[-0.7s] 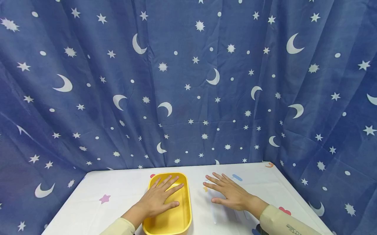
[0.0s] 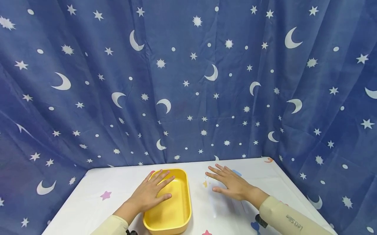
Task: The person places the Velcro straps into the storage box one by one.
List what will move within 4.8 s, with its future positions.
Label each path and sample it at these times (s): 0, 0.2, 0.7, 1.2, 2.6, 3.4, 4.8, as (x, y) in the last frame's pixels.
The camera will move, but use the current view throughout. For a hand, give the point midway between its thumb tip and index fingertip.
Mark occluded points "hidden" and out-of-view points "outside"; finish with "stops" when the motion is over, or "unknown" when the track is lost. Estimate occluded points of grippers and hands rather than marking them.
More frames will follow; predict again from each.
left hand: (172, 185) (169, 183) (159, 179) (152, 177) (148, 185) (148, 187) (148, 188)
right hand: (208, 181) (212, 177) (224, 171) (233, 172) (241, 184) (237, 187) (238, 188)

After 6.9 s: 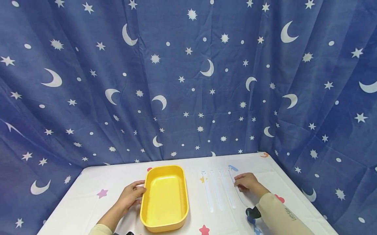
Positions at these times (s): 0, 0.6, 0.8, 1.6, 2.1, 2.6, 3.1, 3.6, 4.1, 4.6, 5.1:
white Velcro strap: (235, 186) (235, 187) (234, 186) (232, 185) (228, 184) (223, 181) (217, 180) (212, 179) (205, 182) (198, 184) (193, 187)
right hand: (234, 182) (234, 181) (234, 181) (231, 178) (226, 175) (222, 173) (216, 172) (210, 170) (203, 172) (197, 174) (191, 178)

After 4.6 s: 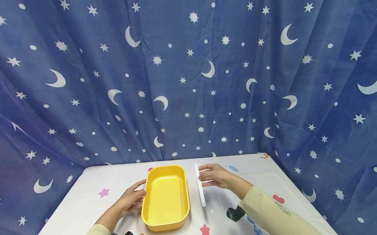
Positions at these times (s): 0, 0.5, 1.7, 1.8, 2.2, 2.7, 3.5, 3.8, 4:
white Velcro strap: (199, 183) (194, 187) (184, 192) (183, 192) (179, 194) (173, 196) (166, 197) (164, 198) (162, 199)
right hand: (198, 174) (191, 177) (182, 183) (181, 183) (177, 185) (171, 187) (164, 188) (162, 189) (161, 191)

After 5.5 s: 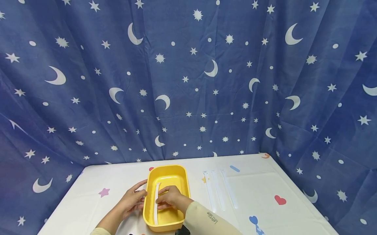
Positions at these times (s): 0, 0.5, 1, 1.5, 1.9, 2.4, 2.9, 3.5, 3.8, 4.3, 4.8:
right hand: (156, 198) (156, 200) (157, 201) (159, 200) (163, 192) (183, 165) (210, 160) (227, 166) (230, 172) (231, 180) (230, 183)

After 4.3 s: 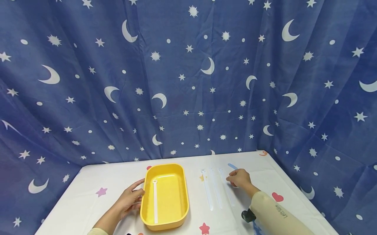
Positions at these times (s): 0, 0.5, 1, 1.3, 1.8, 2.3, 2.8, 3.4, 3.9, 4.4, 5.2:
right hand: (228, 178) (227, 181) (226, 181) (226, 182) (227, 182) (227, 182) (227, 181) (226, 181) (226, 180) (226, 177) (220, 174)

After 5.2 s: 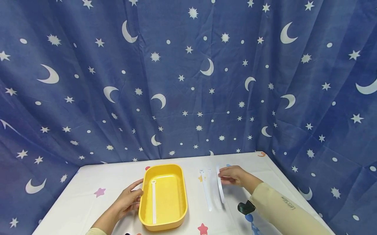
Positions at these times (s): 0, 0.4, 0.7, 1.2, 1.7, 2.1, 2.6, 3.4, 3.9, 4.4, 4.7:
white Velcro strap: (220, 184) (217, 183) (215, 182) (212, 180) (206, 182) (201, 184) (194, 185) (186, 189) (180, 192) (176, 193) (175, 191)
right hand: (218, 174) (216, 174) (214, 172) (210, 171) (205, 173) (199, 174) (193, 175) (184, 180) (178, 182) (175, 183) (173, 182)

